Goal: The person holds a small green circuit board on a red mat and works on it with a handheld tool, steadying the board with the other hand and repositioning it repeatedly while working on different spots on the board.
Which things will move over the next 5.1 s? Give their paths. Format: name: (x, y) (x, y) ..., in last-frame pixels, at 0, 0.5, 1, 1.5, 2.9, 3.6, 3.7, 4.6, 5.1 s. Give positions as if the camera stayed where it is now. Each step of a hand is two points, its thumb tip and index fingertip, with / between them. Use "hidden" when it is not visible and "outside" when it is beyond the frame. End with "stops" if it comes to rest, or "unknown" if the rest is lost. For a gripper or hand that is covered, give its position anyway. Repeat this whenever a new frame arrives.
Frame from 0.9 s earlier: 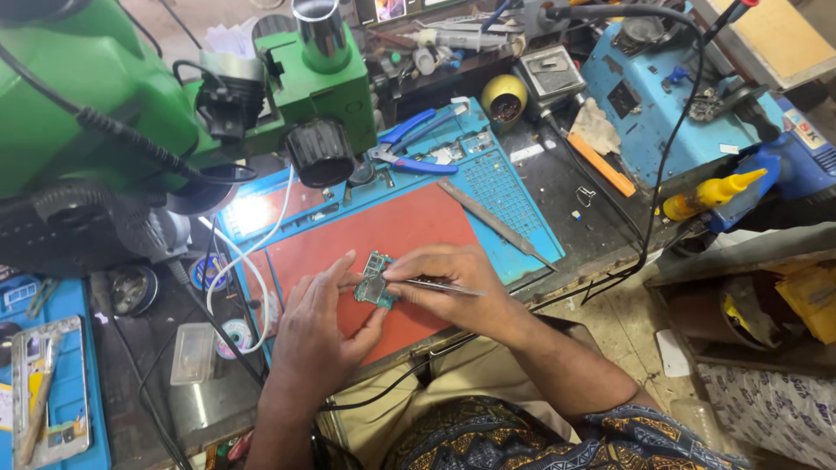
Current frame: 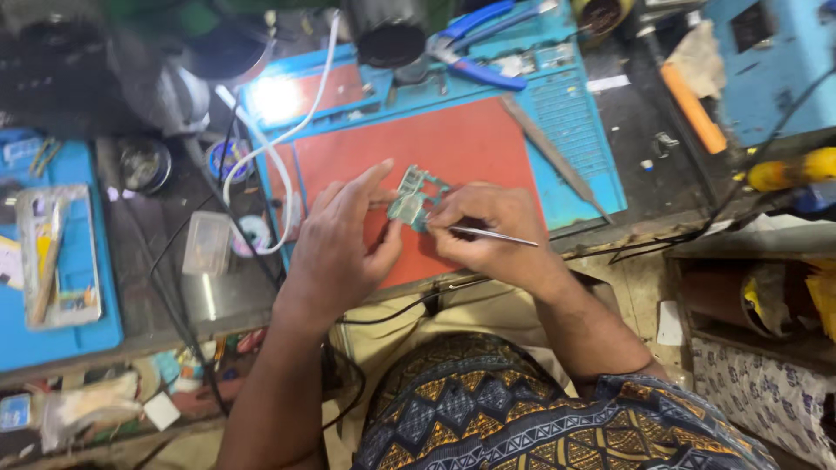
small green circuit board: (417, 198) (407, 188) (417, 191) (411, 191) (392, 180) (394, 169) (390, 168) (395, 167) (397, 166)
metal tweezers: (486, 234) (482, 212) (531, 208) (482, 196) (466, 209) (459, 201) (453, 210) (462, 205) (459, 201)
left hand: (395, 226)/(386, 160) (389, 216)/(379, 150) (394, 217)/(390, 157) (391, 219)/(388, 159) (377, 209)/(368, 145) (379, 201)/(371, 138) (376, 200)/(368, 138) (379, 198)/(371, 135) (379, 197)/(374, 133)
right hand: (437, 228)/(440, 216) (431, 218)/(432, 204) (459, 213)/(528, 70) (428, 211)/(430, 180) (411, 201)/(416, 192) (408, 196)/(414, 186) (404, 198)/(410, 188) (411, 199)/(416, 190) (411, 195)/(416, 185)

